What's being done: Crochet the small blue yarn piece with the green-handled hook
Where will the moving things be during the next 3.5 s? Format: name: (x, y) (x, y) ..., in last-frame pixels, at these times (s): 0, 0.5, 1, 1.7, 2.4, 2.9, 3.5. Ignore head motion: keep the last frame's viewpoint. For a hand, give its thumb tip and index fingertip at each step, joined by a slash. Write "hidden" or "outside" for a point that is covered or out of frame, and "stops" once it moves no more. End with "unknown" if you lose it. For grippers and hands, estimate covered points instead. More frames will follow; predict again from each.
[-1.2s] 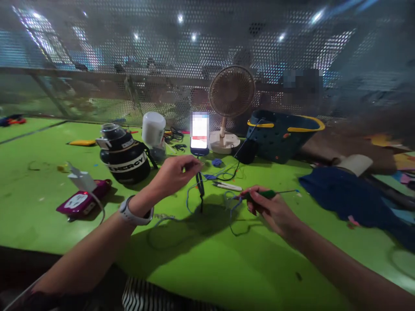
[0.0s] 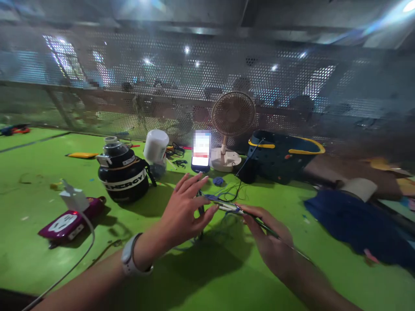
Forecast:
green-handled crochet hook: (266, 228) (259, 239) (259, 232) (251, 232) (261, 235) (261, 230) (260, 229)
small blue yarn piece: (233, 212) (230, 225) (227, 222) (225, 221) stops
left hand: (217, 210)/(219, 205) (227, 223)/(222, 195) (227, 226)/(222, 199) (226, 223)/(217, 192) (224, 222)/(224, 200) stops
right hand: (243, 217)/(237, 208) (235, 232)/(227, 222) (237, 225)/(229, 215) (234, 226)/(225, 217) (241, 227)/(235, 216) (242, 222)/(237, 212) (242, 223)/(234, 215)

